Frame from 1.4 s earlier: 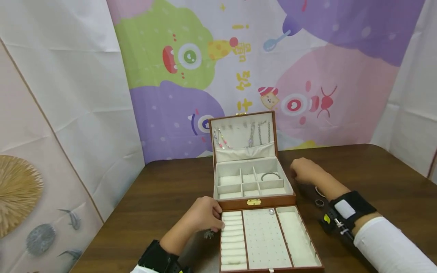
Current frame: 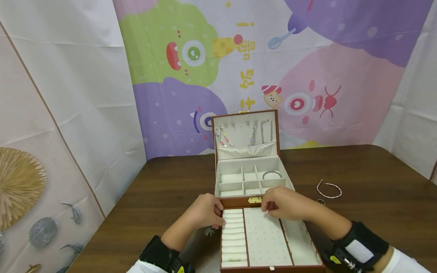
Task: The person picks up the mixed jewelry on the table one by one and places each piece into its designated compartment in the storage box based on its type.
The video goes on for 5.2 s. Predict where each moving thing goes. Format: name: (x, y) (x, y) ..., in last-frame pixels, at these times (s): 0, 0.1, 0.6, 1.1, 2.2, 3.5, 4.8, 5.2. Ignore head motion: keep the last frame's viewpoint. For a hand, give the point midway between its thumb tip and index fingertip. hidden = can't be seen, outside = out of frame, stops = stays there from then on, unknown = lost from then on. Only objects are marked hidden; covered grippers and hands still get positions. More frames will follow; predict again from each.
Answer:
silver ring: (321, 202) (321, 202) (321, 202) (321, 202) (321, 203) (294, 190) (265, 190) (263, 193)
left hand: (222, 214) (222, 214) (222, 214) (222, 214) (222, 214) (242, 190) (260, 191) (257, 193)
right hand: (262, 209) (262, 209) (263, 211) (262, 209) (307, 196) (287, 188) (264, 192) (261, 193)

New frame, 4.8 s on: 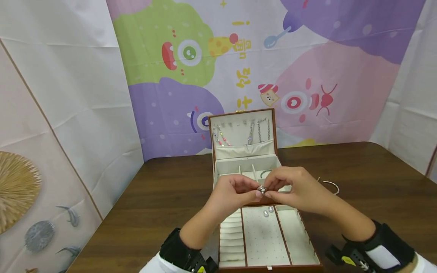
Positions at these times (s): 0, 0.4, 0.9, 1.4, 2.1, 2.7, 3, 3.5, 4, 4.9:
silver ring: (262, 189) (259, 193) (247, 216) (232, 250) (232, 224) (231, 226) hidden hidden hidden hidden
left hand: (258, 190) (254, 193) (233, 210) (220, 221) (220, 221) (220, 221) (219, 222) (219, 221) (220, 217) (221, 215)
right hand: (261, 191) (258, 192) (244, 212) (230, 244) (231, 220) (233, 219) (231, 219) (229, 217) stops

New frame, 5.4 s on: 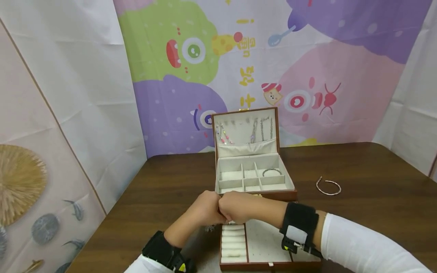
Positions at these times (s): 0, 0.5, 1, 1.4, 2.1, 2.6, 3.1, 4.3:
thin silver pendant necklace: (209, 228) (209, 228) (209, 228) (209, 228) (212, 225) (213, 226) (213, 216) (256, 180)
left hand: (222, 213) (225, 215) (224, 218) (220, 214) (210, 222) (207, 220) (209, 206) (249, 169)
right hand: (228, 213) (227, 218) (237, 208) (264, 188) (302, 185) (300, 183) (301, 182) (264, 180)

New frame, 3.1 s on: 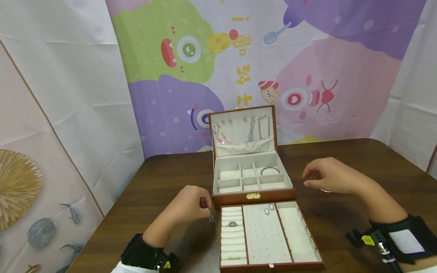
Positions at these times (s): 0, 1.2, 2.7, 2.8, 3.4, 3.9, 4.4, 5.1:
thin silver pendant necklace: (211, 217) (253, 179) (270, 177) (273, 188) (284, 182) (295, 182) (291, 200) (298, 158)
left hand: (206, 206) (246, 169) (256, 180) (257, 183) (270, 174) (274, 178) (280, 192) (258, 178)
right hand: (298, 181) (261, 179) (278, 153) (279, 153) (278, 144) (274, 153) (278, 160) (331, 129)

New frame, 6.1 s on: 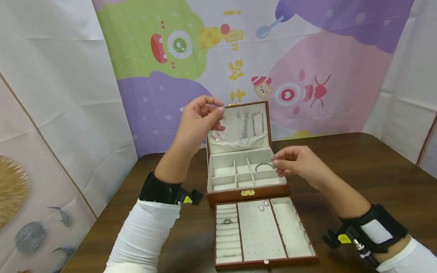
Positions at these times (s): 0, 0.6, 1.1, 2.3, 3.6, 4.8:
thin silver pendant necklace: (244, 144) (232, 141) (235, 136) hidden (225, 126) (225, 126)
left hand: (223, 111) (244, 110) (227, 112) (222, 113) (223, 148) (222, 148)
right hand: (268, 162) (260, 170) (273, 164) (272, 168) stops

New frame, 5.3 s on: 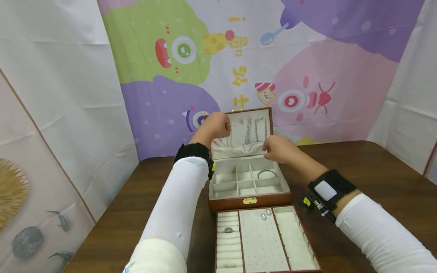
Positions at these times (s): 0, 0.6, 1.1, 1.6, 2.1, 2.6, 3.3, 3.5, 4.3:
left hand: (225, 133) (235, 130) (232, 127) (233, 143) (230, 146) (233, 139) (229, 147) (227, 150) (214, 175)
right hand: (260, 153) (247, 144) (246, 147) (246, 148) (247, 148) (247, 149) (252, 144) (259, 149) (288, 177)

